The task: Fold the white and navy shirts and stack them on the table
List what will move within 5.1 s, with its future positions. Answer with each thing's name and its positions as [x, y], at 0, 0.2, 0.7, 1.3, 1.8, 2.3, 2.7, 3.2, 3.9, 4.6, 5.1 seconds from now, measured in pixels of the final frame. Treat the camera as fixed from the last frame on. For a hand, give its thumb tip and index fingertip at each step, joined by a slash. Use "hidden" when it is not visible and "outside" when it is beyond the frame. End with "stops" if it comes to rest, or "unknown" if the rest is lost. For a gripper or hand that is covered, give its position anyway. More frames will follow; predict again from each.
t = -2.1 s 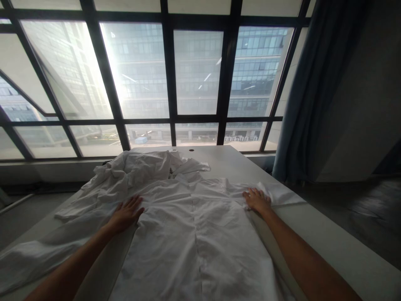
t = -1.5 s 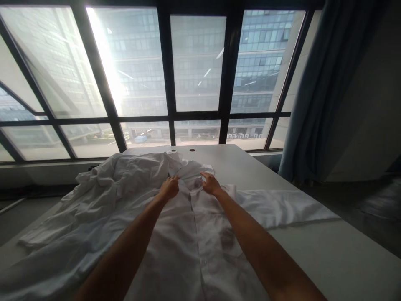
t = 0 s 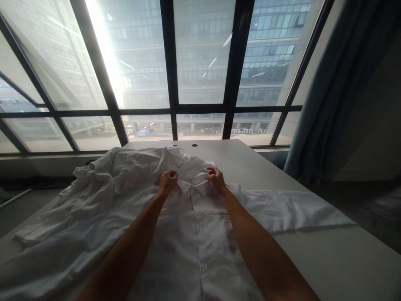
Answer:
white long-sleeved button-up shirt: [197, 241] [197, 240] [197, 240] [197, 240] [197, 240] [197, 240] [197, 240] [197, 240] [198, 242] [200, 253] [199, 241]
left hand: [176, 174]/[178, 175] [177, 171]/[177, 173] [177, 176]/[175, 174] [173, 180]/[173, 173] [174, 178]/[176, 170] [178, 178]/[180, 178] [178, 173]/[180, 172] [178, 183]/[178, 182] [184, 194]/[178, 181] [172, 204]/[166, 192] [181, 190]/[181, 181]
right hand: [209, 177]/[207, 169] [211, 178]/[207, 172] [209, 180]/[208, 177] [210, 176]/[211, 174] [209, 178]/[209, 172] [203, 178]/[204, 178] [207, 174]/[204, 173] [206, 177]/[205, 178] [196, 190]/[198, 181] [217, 192]/[224, 186] [200, 189]/[198, 186]

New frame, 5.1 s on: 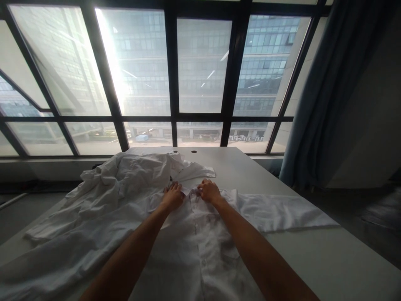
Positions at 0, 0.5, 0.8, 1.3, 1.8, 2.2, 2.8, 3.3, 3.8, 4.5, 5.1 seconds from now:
white long-sleeved button-up shirt: [198, 242] [197, 241] [197, 241] [197, 241] [197, 241] [196, 240] [197, 242] [201, 261] [203, 262] [203, 254] [204, 256]
left hand: [182, 194]/[182, 186] [179, 188]/[179, 183] [177, 186]/[178, 183] [180, 187]/[183, 181] [186, 197]/[185, 189] [178, 194]/[178, 193] [187, 199]/[185, 190] [189, 221]/[190, 208] [191, 225]/[193, 220] [191, 223]/[194, 223] [194, 223]/[197, 223]
right hand: [200, 193]/[198, 190] [201, 187]/[201, 181] [202, 186]/[201, 181] [204, 184]/[202, 179] [206, 183]/[205, 180] [201, 182]/[204, 177] [200, 190]/[202, 183] [202, 211]/[202, 204] [196, 222]/[199, 222] [196, 225]/[200, 225] [199, 222]/[201, 226]

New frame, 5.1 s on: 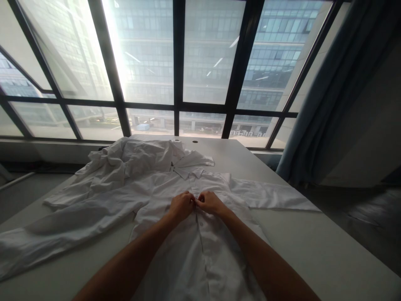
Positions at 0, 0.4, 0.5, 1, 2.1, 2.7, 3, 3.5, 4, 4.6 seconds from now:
white long-sleeved button-up shirt: [199, 227] [199, 229] [200, 229] [196, 224] [198, 228] [198, 229] [198, 229] [198, 229] [198, 229] [200, 241]
left hand: [192, 201]/[195, 202] [193, 200]/[194, 200] [192, 199]/[194, 200] [191, 196]/[193, 197] [194, 198]/[193, 206] [195, 196]/[194, 204] [198, 197]/[195, 206] [195, 198]/[193, 205] [193, 200]/[193, 199] [194, 231]/[193, 231]
right hand: [196, 201]/[198, 204] [197, 204]/[198, 205] [198, 201]/[198, 204] [198, 199]/[198, 199] [196, 199]/[196, 200] [195, 199]/[197, 203] [196, 201]/[196, 203] [197, 198]/[197, 202] [196, 200]/[196, 202] [202, 228]/[207, 233]

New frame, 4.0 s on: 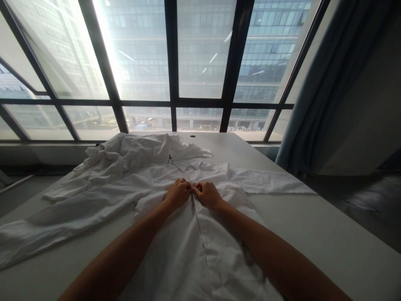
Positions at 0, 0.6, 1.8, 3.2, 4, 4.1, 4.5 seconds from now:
white long-sleeved button-up shirt: [197, 216] [199, 224] [205, 241] [203, 249] stops
left hand: [191, 188]/[191, 188] [192, 215]/[192, 216] [206, 253]/[207, 253] [213, 246]/[204, 238] [205, 237]/[200, 237] [207, 234]/[201, 242] [201, 237]/[200, 254]
right hand: [194, 188]/[195, 191] [200, 212]/[205, 216] [209, 247]/[213, 251] [206, 246]/[207, 241] [201, 252]/[208, 247] stops

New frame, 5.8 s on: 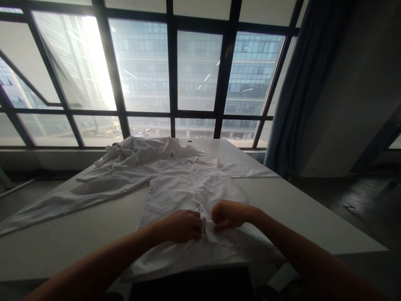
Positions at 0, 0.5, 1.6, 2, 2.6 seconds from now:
white long-sleeved button-up shirt: [197, 205] [197, 208] [193, 195] [193, 196] [192, 192]
left hand: [200, 240]/[201, 239] [195, 210]/[197, 213] [164, 168]/[164, 168] [166, 167]/[164, 165] [183, 166]/[183, 163]
right hand: [217, 233]/[219, 228] [211, 201]/[214, 202] [228, 169]/[230, 166] [226, 165]/[228, 162] [190, 167]/[195, 160]

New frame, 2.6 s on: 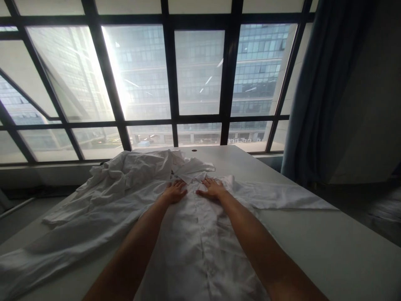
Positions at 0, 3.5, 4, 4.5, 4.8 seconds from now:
white long-sleeved button-up shirt: [199, 229] [205, 260] [207, 264] [208, 261] [208, 261]
left hand: [186, 191]/[186, 185] [158, 199]/[153, 191] [163, 196]/[162, 192] [169, 203]/[164, 203] [161, 200]/[160, 201]
right hand: [196, 192]/[202, 181] outside/[220, 262] outside/[261, 286] [278, 295]/[264, 264] [275, 283]/[266, 255]

